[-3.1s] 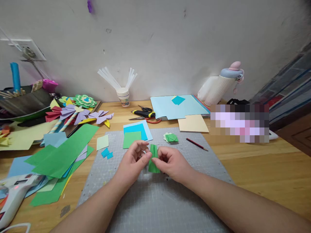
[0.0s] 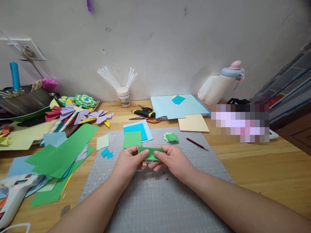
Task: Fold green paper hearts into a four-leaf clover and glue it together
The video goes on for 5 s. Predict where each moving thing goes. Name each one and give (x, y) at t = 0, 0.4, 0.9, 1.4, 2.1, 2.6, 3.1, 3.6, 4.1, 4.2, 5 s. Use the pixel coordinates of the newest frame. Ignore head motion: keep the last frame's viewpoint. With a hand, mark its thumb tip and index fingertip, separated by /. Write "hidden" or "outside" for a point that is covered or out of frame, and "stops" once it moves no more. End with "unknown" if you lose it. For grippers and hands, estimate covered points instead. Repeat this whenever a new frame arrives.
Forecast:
small green paper square: (151, 153) (151, 153) (151, 154) (151, 154) (151, 154) (151, 154) (151, 154) (150, 162) (154, 153) (156, 152) (152, 157)
left hand: (151, 150)/(147, 157) (151, 150)/(147, 157) (152, 150)/(147, 156) (151, 150)/(146, 156) (151, 149)/(147, 156) (151, 149)/(147, 157) (153, 151)/(148, 154) (155, 157)/(147, 162) (151, 151)/(145, 158) (149, 150)/(144, 156) (148, 150)/(141, 158)
right hand: (152, 151)/(150, 155) (152, 151)/(150, 155) (152, 151)/(150, 155) (152, 151)/(150, 155) (152, 151)/(150, 155) (152, 150)/(150, 155) (152, 151)/(150, 156) (151, 158)/(155, 163) (157, 150)/(162, 158) (158, 149)/(163, 156) (154, 154)/(159, 161)

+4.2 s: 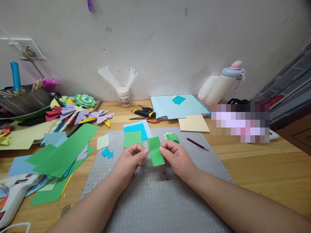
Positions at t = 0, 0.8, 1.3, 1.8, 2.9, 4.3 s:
small green paper square: (156, 151) (152, 157) (152, 159) (152, 155) (155, 148) (155, 154)
left hand: (150, 150)/(144, 156) (148, 150)/(141, 158) (146, 147)/(141, 152) (152, 151)/(145, 161) (151, 150)/(146, 165) (149, 150)/(146, 143)
right hand: (159, 149)/(163, 156) (155, 154)/(160, 161) (155, 155)/(160, 161) (155, 152)/(159, 159) (158, 147)/(163, 155) (154, 150)/(159, 156)

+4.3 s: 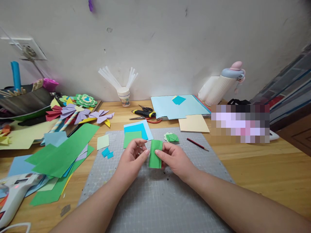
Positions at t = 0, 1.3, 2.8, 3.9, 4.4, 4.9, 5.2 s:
left hand: (150, 150)/(147, 143) (144, 150)/(145, 142) (151, 165)/(150, 170) (146, 160)/(148, 161) (156, 182)/(159, 165) stops
right hand: (155, 150)/(160, 156) (161, 141)/(163, 145) (160, 164)/(162, 166) (159, 156)/(165, 159) (161, 155)/(165, 159) stops

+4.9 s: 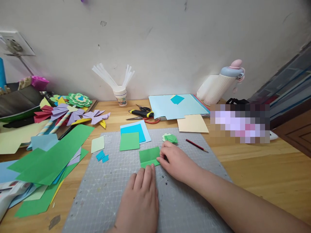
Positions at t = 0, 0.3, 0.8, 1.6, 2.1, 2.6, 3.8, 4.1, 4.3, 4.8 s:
small green paper square: (150, 157) (150, 157) (150, 157) (150, 157) (151, 157) (151, 158) (151, 156) (147, 152) (145, 151) (148, 160)
left hand: (155, 190)/(156, 169) (154, 188)/(156, 169) (157, 188)/(156, 169) (155, 186)/(155, 167) (155, 186)/(158, 168) (156, 184)/(162, 164) (149, 163)/(151, 164) (148, 156)/(146, 154) (146, 153)/(140, 148) (141, 154)/(140, 151)
right hand: (160, 157)/(164, 162) (160, 157)/(163, 162) (160, 157)/(163, 162) (161, 155)/(163, 164) (160, 175)/(156, 173) (166, 173)/(167, 179) (159, 161)/(158, 163) (163, 161)/(157, 150) (159, 161)/(148, 156) (155, 166)/(149, 170)

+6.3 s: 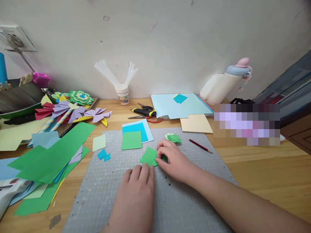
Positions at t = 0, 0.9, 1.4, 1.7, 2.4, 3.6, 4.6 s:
left hand: (144, 189)/(154, 170) (144, 190)/(155, 171) (144, 187)/(153, 175) (143, 186)/(153, 173) (144, 183)/(153, 176) (145, 185)/(154, 172) (145, 169)/(152, 164)
right hand: (160, 159)/(161, 162) (159, 158)/(161, 162) (160, 158)/(161, 161) (160, 158)/(161, 161) (156, 167)/(154, 171) (167, 172)/(168, 175) (159, 159)/(161, 163)

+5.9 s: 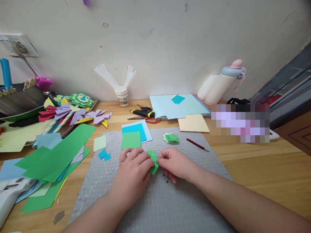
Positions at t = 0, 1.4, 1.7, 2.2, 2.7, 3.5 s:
left hand: (145, 167)/(154, 170) (145, 175)/(147, 181) (147, 166)/(145, 168) (150, 169)/(148, 168) (145, 170)/(153, 177) (146, 194)/(158, 186)
right hand: (157, 163)/(161, 167) (164, 178)/(158, 181) (165, 175)/(158, 180) (165, 175)/(159, 180) (162, 172)/(157, 169) (157, 164)/(160, 165)

